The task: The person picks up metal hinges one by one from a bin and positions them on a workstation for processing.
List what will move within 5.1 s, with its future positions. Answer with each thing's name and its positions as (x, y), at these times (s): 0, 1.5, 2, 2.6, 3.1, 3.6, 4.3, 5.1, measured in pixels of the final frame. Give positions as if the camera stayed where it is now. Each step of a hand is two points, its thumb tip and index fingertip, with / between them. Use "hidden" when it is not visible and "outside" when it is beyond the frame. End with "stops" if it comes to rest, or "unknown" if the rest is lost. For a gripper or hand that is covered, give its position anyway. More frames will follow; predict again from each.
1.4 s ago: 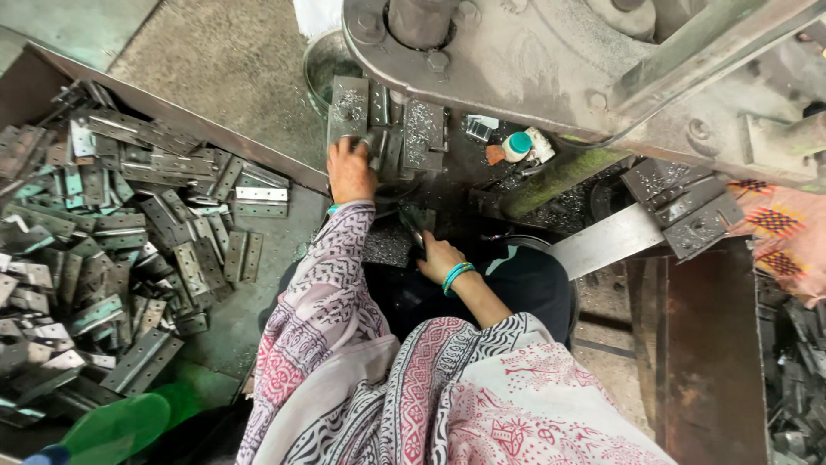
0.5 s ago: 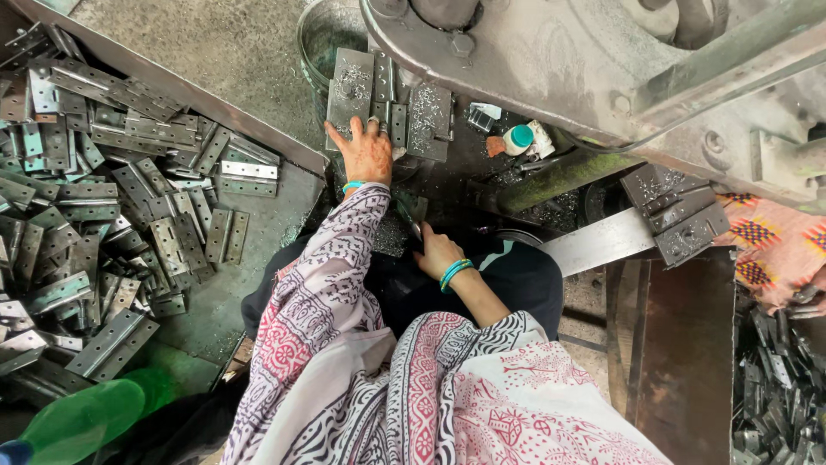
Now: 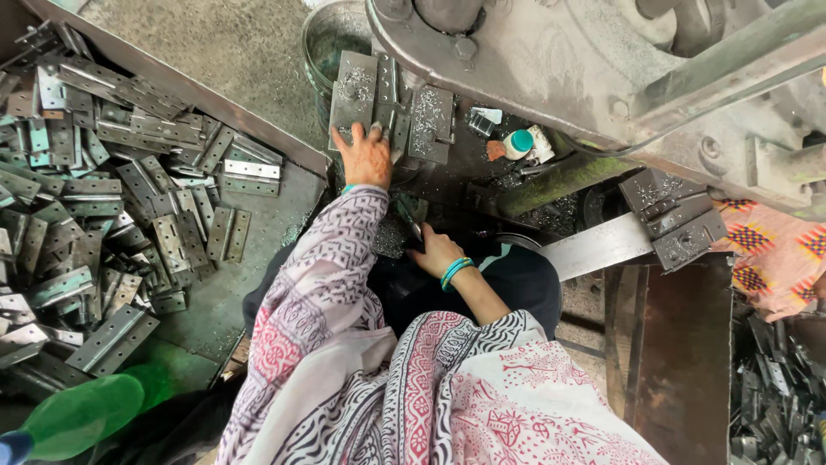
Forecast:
steel hinge with holes: (394, 125) (397, 84) (392, 78) (387, 65) hidden hidden hidden hidden
steel hinge with holes: hidden (396, 158) (393, 128) (390, 113) (386, 96) (387, 97) (388, 88) (392, 90)
left hand: (390, 151)/(383, 140) (368, 173)/(360, 158) (389, 160)/(385, 153) (388, 142)/(383, 137) (382, 139)/(381, 130) (379, 134)/(379, 128) (383, 131)/(382, 123) (391, 136)/(387, 130)
right hand: (412, 253)/(425, 225) (413, 181)/(409, 185) (418, 246)/(422, 209) (414, 261)/(425, 232) (409, 267)/(419, 238) (416, 260)/(425, 227) stops

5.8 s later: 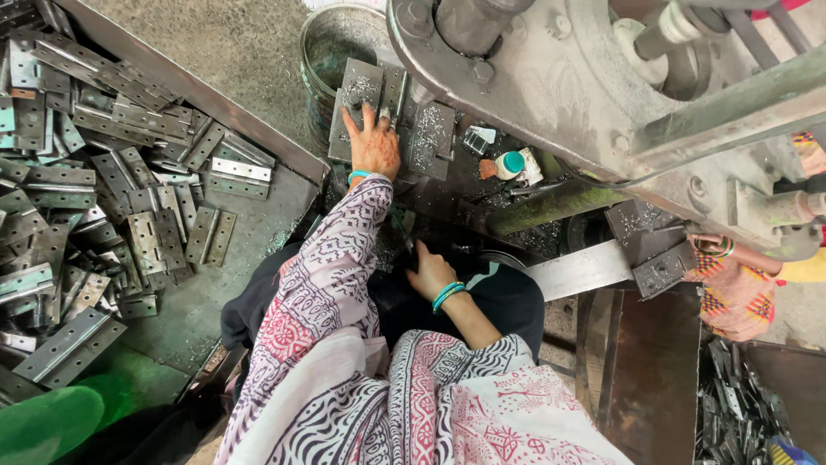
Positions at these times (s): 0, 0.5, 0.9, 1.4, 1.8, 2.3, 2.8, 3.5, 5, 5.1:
steel hinge with holes: (399, 97) (400, 87) (400, 107) (400, 133) (400, 145) (406, 174) (421, 151) (399, 138) (398, 122) (396, 112)
left hand: (396, 135)/(389, 130) (391, 141)/(388, 133) (392, 152)/(385, 146) (392, 181)/(392, 167) (390, 188)/(382, 161) (387, 187)/(390, 176) (368, 164)/(355, 144) (391, 170)/(389, 164) (389, 156)/(385, 149) (388, 155)/(386, 147)
right hand: (408, 272)/(419, 238) (402, 279)/(415, 248) (413, 264)/(423, 233) (413, 267)/(423, 236) (414, 270)/(426, 239) (407, 254)/(424, 219) (438, 169)/(446, 154) (418, 273)/(430, 244) (403, 285)/(416, 259) (403, 282)/(416, 255)

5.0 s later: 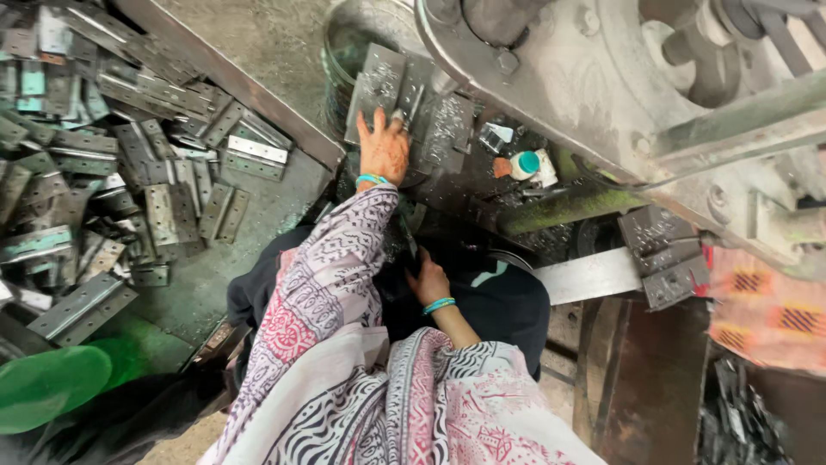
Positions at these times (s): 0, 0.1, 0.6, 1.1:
steel hinge with holes: (414, 103) (412, 93) (412, 94) (416, 85)

